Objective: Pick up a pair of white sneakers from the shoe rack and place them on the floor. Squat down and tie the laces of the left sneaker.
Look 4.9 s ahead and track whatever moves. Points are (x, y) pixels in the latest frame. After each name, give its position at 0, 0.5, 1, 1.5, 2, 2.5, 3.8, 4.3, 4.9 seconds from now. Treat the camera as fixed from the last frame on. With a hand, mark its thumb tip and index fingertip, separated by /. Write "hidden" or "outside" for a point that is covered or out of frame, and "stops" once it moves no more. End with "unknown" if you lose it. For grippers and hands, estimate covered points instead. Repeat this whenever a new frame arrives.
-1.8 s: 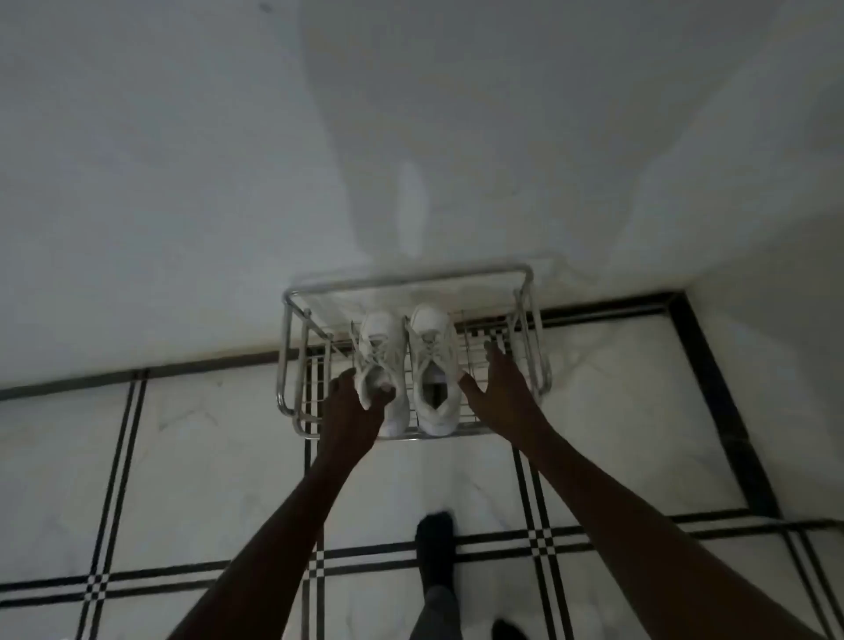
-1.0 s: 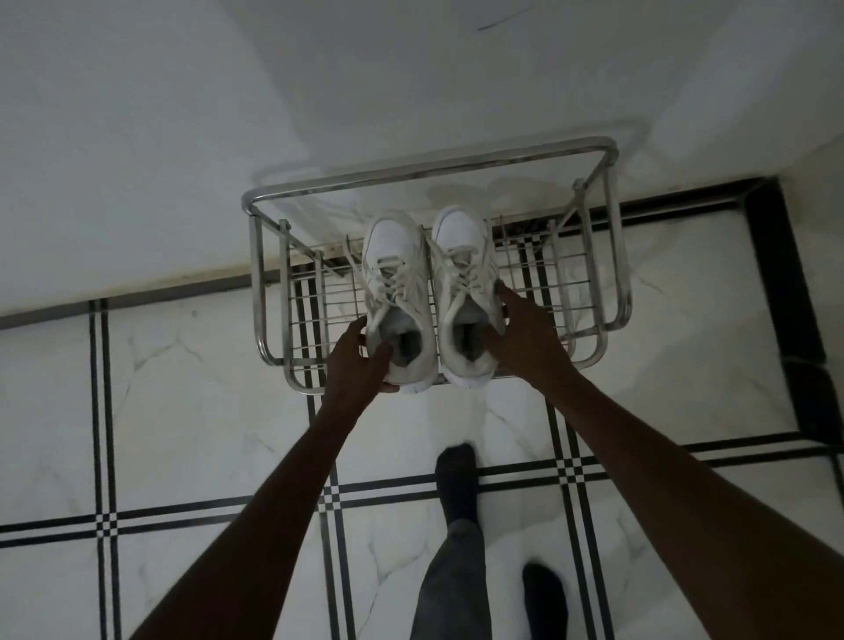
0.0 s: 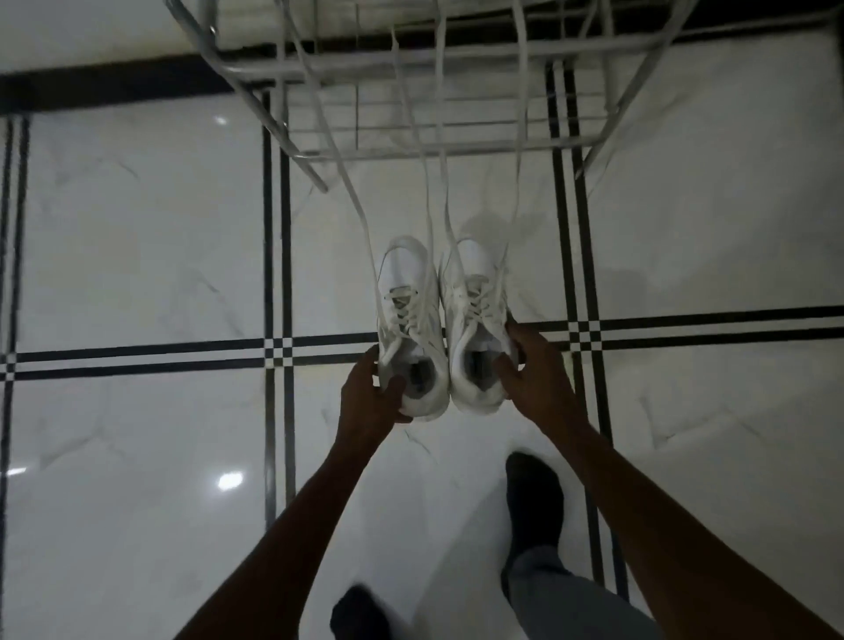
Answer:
white sneaker: (411, 329) (417, 341) (417, 349) (404, 365) (401, 364) (402, 362) (393, 387) (397, 378) (399, 375)
left hand: (400, 376)/(384, 350) (419, 376)/(395, 352) (406, 351)/(400, 351) (378, 350)/(378, 352) (381, 347)/(377, 348) (384, 353)/(382, 361) (365, 331)/(387, 348) (374, 336)/(376, 316) (301, 325)/(308, 346)
right hand: (498, 356)/(505, 321) (476, 368)/(494, 336) (421, 345)/(429, 348) (421, 343)/(419, 333) (420, 338)/(421, 336) (408, 347)/(410, 344) (373, 347)/(384, 358) (393, 339)/(396, 332) (437, 323)/(442, 325)

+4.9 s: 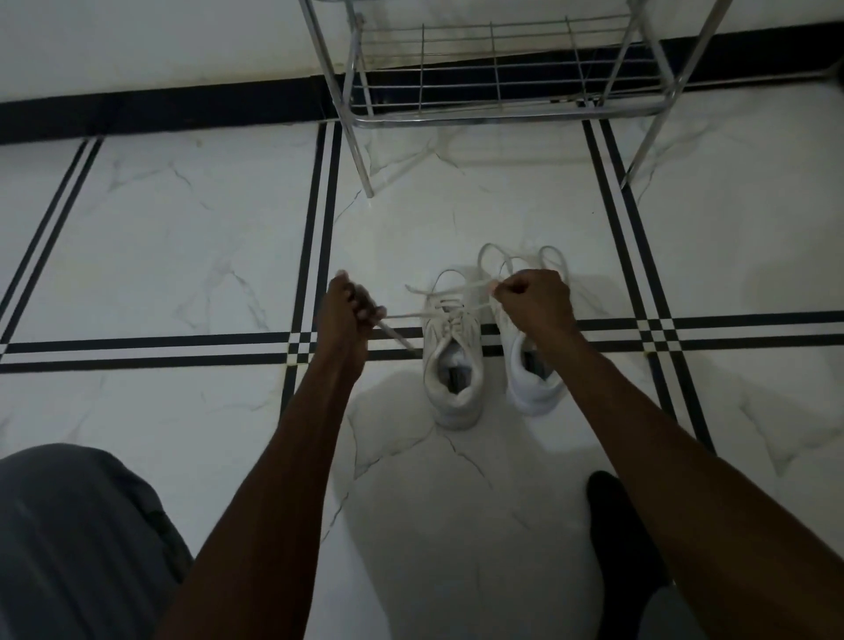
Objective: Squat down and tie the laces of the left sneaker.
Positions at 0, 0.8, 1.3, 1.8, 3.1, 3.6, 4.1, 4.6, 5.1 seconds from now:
left hand: (344, 278)/(352, 295) (418, 336)/(426, 333) (386, 354)/(396, 346) (396, 340)/(396, 345) (417, 298)/(435, 292) (428, 304)/(433, 284) (421, 308)/(405, 287) (427, 309)/(430, 282) (387, 327)/(391, 325)
right hand: (499, 286)/(502, 294) (484, 336)/(470, 335) (485, 337)/(475, 338) (476, 347)/(477, 343) (458, 298)/(443, 277) (437, 298)/(433, 291) (440, 297)/(439, 292) (445, 300)/(444, 296) (489, 310)/(498, 308)

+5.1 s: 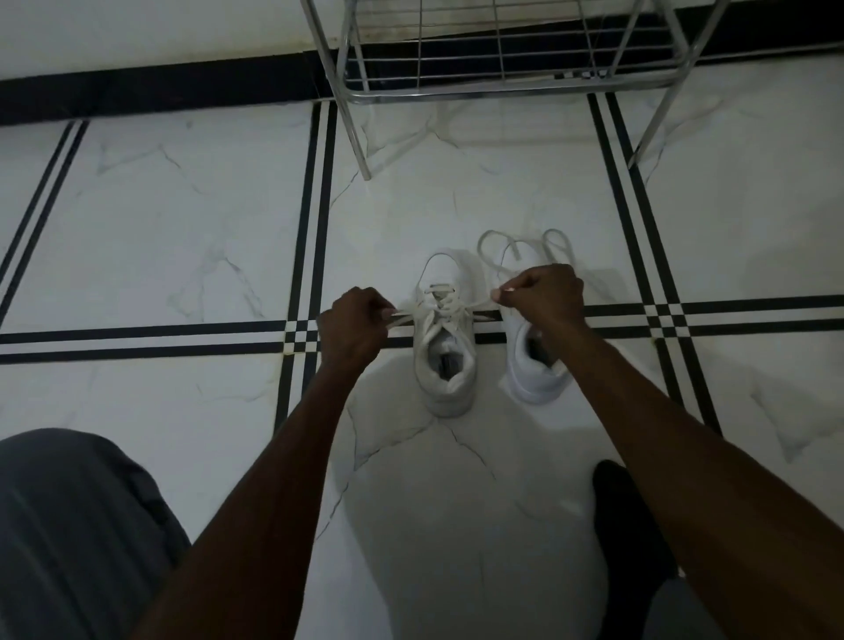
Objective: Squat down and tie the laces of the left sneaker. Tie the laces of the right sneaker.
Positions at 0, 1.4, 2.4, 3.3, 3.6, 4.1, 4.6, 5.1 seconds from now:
white sneaker: (444, 334) (446, 330) (447, 329) (395, 328) (386, 329) (392, 317) stops
left hand: (386, 314)/(390, 312) (378, 312)/(384, 312) (379, 344)/(399, 331) (353, 296)/(387, 316) (346, 295)/(378, 318) (503, 298)/(499, 310) (546, 296)/(534, 298) (496, 295)/(493, 303)
right hand: (492, 295)/(502, 293) (498, 292)/(494, 292) (479, 316)/(481, 319) (428, 332)/(407, 320) (424, 336)/(403, 320) (550, 258)/(558, 275) (547, 290)/(545, 289) (544, 301)/(547, 297)

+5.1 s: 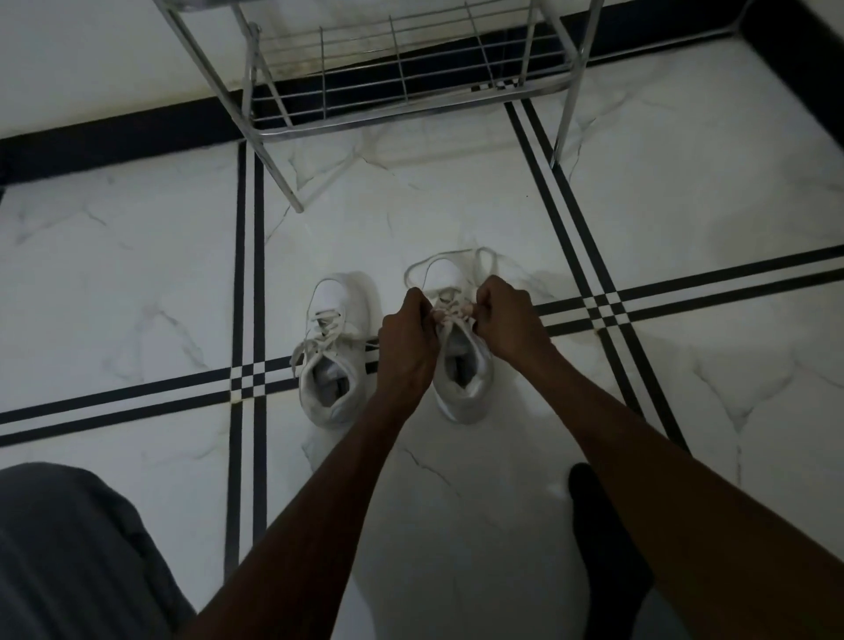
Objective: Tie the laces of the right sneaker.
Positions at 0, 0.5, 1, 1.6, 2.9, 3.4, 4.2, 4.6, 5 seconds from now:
left hand: (429, 313)/(427, 321) (430, 318)/(426, 325) (407, 245)/(423, 266) (427, 289)/(430, 276) (430, 324)/(435, 320) (403, 355)/(398, 353) (408, 338)/(419, 349) (406, 350)/(418, 351) (390, 288)/(416, 304)
right hand: (480, 311)/(482, 307) (460, 306)/(472, 306) (408, 290)/(420, 310) (442, 278)/(448, 268) (487, 317)/(477, 313) (511, 319)/(499, 326) (487, 322)/(478, 324) (483, 327)/(478, 328) (488, 257)/(480, 277)

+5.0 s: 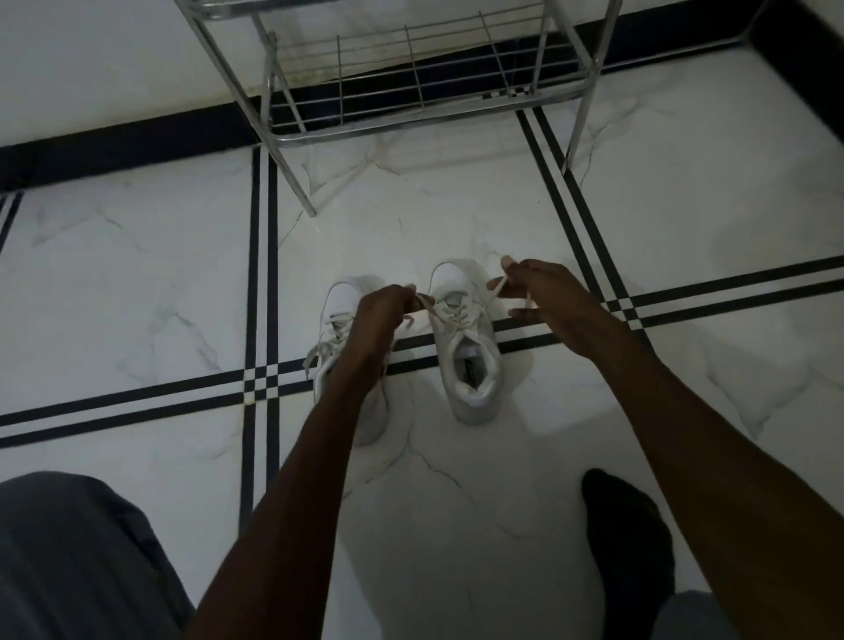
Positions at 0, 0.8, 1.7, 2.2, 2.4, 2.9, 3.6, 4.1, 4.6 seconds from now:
left hand: (407, 291)/(432, 307) (437, 293)/(456, 269) (441, 300)/(425, 282) (444, 297)/(450, 290) (420, 315)/(419, 319) (409, 304)/(408, 312) (396, 344)/(394, 351) (437, 349)/(437, 312) (435, 365)/(419, 360)
right hand: (504, 260)/(495, 281) (466, 292)/(472, 281) (461, 305)/(460, 294) (458, 294)/(465, 284) (514, 308)/(521, 309) (520, 295)/(525, 300) (520, 320)/(544, 333) (486, 322)/(476, 290) (518, 340)/(510, 340)

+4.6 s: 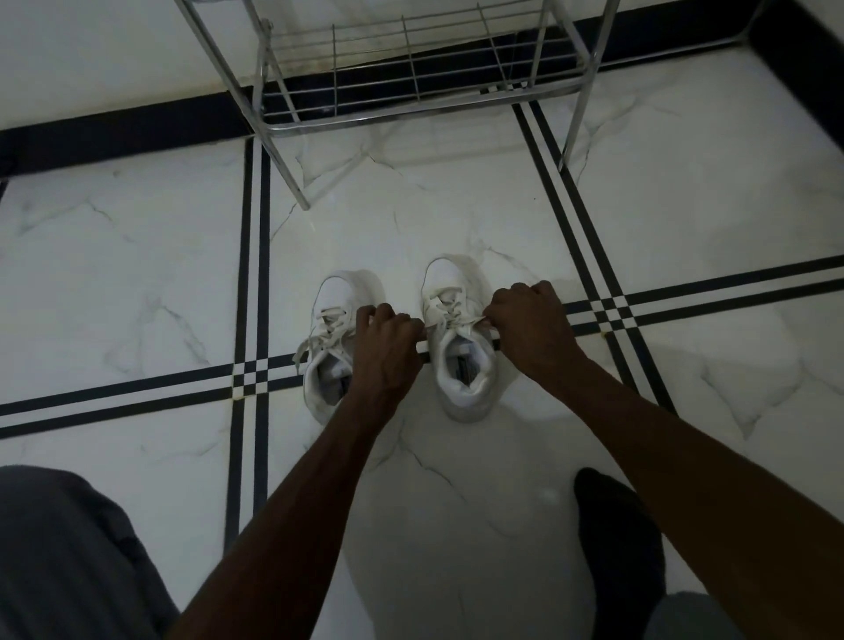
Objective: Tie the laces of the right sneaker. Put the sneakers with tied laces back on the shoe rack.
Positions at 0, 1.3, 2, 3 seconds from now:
white sneaker: (334, 346) (339, 358) (373, 259) outside
white sneaker: (456, 338) (415, 336) (441, 251) outside
left hand: (427, 361)/(411, 356) (343, 384)/(328, 362) (365, 308)/(359, 291) outside
right hand: (512, 337)/(504, 337) (431, 359)/(435, 344) (468, 281)/(467, 266) outside

